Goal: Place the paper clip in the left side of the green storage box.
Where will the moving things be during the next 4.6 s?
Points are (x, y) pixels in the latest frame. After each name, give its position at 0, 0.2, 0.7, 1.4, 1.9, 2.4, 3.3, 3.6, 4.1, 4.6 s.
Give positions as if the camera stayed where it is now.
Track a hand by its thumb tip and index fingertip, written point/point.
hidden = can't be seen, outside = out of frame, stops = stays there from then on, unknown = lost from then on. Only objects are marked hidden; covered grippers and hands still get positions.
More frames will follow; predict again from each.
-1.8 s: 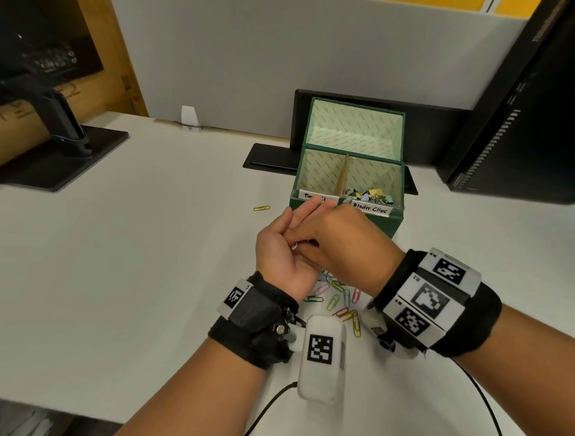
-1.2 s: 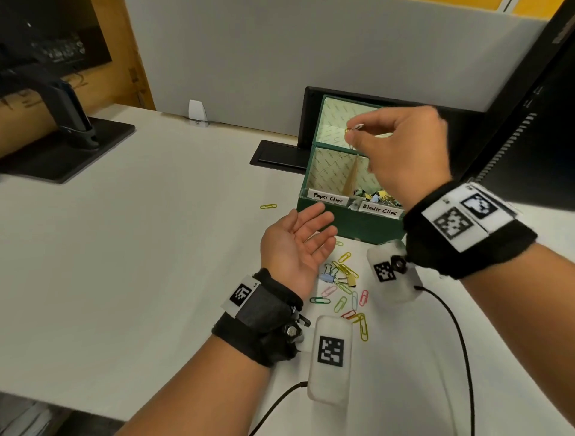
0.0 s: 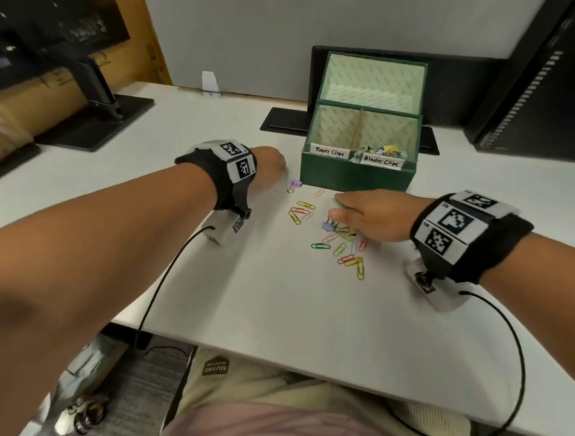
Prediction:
purple binder clip: (296, 185) (302, 198) (319, 218) (317, 225) (315, 208) (333, 181) (369, 128) hidden hidden hidden
yellow binder clip: (357, 240) (357, 240) (357, 240) (357, 240) (369, 235) (394, 149) (386, 150) (389, 147) hidden hidden
left hand: (276, 168)/(279, 164) (294, 189)/(296, 195) (312, 210)/(333, 212) (320, 237)/(325, 209) (318, 214)/(325, 208) (373, 135)/(358, 141) (373, 136)/(369, 133) (351, 122)/(345, 120) (404, 105)/(398, 103) (370, 174)/(373, 170)
right hand: (330, 211)/(340, 208) (342, 233)/(342, 231) (350, 210)/(323, 200) (358, 261)/(348, 237) (364, 246)/(357, 219) (411, 142)/(402, 140) (399, 144)/(395, 148) (400, 138)/(397, 140) (386, 143)/(394, 136) (363, 234)/(358, 228)

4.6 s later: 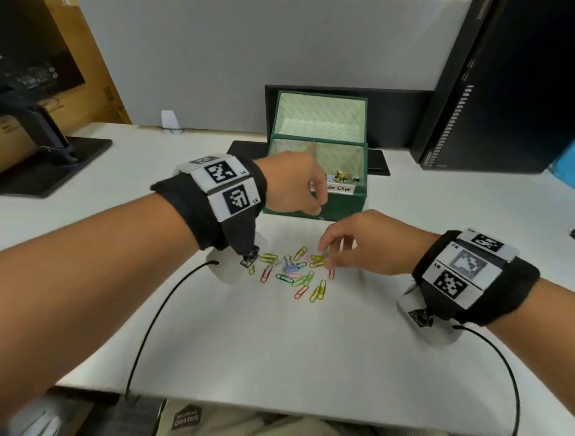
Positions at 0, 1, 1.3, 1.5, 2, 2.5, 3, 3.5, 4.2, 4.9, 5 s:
yellow paper clip: (252, 268) (252, 268) (252, 268) (247, 271) (284, 158) hidden hidden hidden hidden hidden hidden
dark green paper clip: (285, 278) (285, 278) (285, 278) (285, 278) (285, 278) (285, 278) (274, 278) (272, 291) stops
bunch of colored paper clips: hidden (312, 261) (312, 261) (312, 261) (312, 261) (312, 261) (310, 270) (304, 270) (320, 222) (290, 157) hidden
left hand: (322, 202)/(326, 198) (265, 263)/(273, 258) (262, 257)/(273, 255) (259, 255)/(270, 255) (288, 138)/(294, 133) (305, 206)/(300, 208) (296, 273)/(300, 264) (287, 262)/(292, 263) (281, 191)/(284, 195) (267, 174)/(276, 177) (268, 184)/(278, 182)
right hand: (323, 259)/(318, 253) (302, 266)/(309, 263) (307, 173)/(312, 176) (330, 153)/(327, 157) (321, 222)/(311, 224) (312, 308)/(329, 264) (319, 277)/(313, 264) (303, 277)/(293, 261) (329, 221)/(323, 220) (300, 153)/(290, 154) (298, 157)/(286, 162)

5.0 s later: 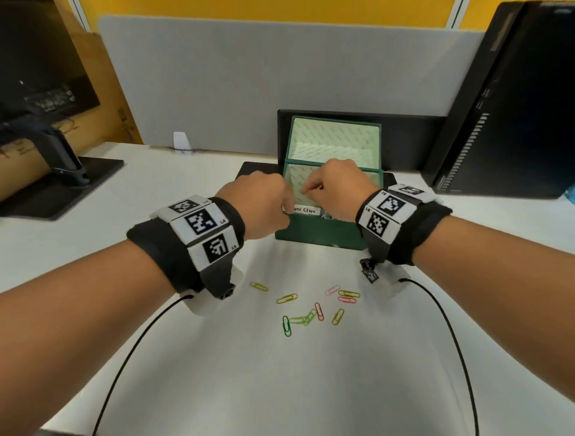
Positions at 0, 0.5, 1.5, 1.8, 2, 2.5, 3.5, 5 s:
dark green paper clip: (287, 325) (287, 325) (289, 305) hidden hidden hidden hidden hidden
pink paper clip: (347, 299) (347, 299) hidden hidden hidden (334, 286) (328, 287) (328, 287)
left hand: (284, 213)/(293, 210) (256, 301)/(254, 285) (302, 319)/(304, 288) (301, 313)/(301, 303) (293, 301)/(303, 298) (290, 299)/(300, 279) (278, 288)/(284, 286) (260, 295)/(257, 290)
right hand: (314, 185)/(301, 190) (344, 325)/(345, 282) (304, 307)/(333, 287) (302, 322)/(312, 299) (321, 298)/(308, 299) (320, 303)/(324, 279) (335, 289)/(331, 289) (337, 307)/(348, 302)

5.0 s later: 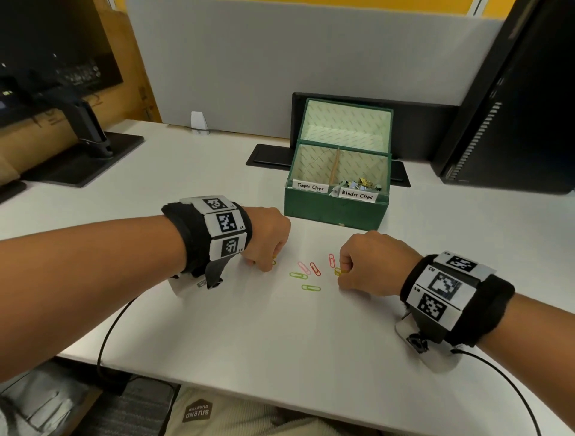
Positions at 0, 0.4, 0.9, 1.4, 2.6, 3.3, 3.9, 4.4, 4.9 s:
light green paper clip: (311, 288) (311, 288) (311, 288) (311, 288) hidden hidden (290, 149) hidden hidden
light green paper clip: (298, 275) (298, 275) (298, 275) (298, 275) hidden hidden (290, 150) hidden hidden
left hand: (267, 263)/(265, 258) (273, 244)/(271, 247) (317, 146)/(313, 142) (311, 188)/(319, 190) (306, 270)/(297, 268) (297, 265)/(289, 259) (287, 145)/(284, 152) (317, 170)/(316, 176) (310, 128)/(301, 135)
right hand: (338, 277)/(349, 274) (336, 243)/(343, 247) (320, 167)/(322, 175) (318, 259)/(338, 256) (336, 261)/(334, 265) (340, 256)/(346, 251) (317, 162)/(312, 165) (355, 169)/(343, 167) (387, 151)/(378, 174)

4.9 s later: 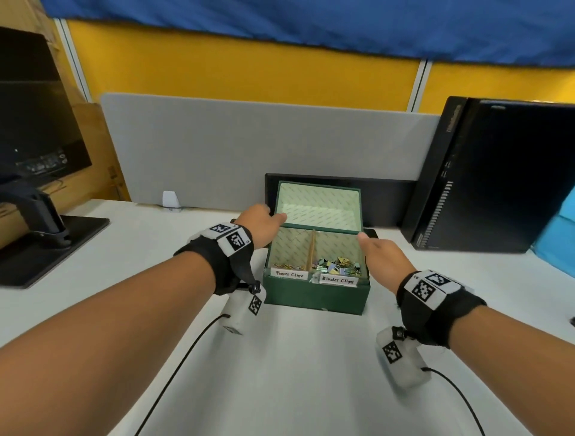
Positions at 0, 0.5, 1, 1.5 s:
green storage box lid: (319, 206) (319, 206) (321, 201) (321, 246)
left hand: (285, 214)/(275, 217) (282, 232)/(283, 229) (277, 233)/(271, 217) (259, 231)/(279, 218)
right hand: (361, 233)/(354, 253) (359, 240)/(353, 237) (359, 241)/(363, 224) (379, 254)/(358, 227)

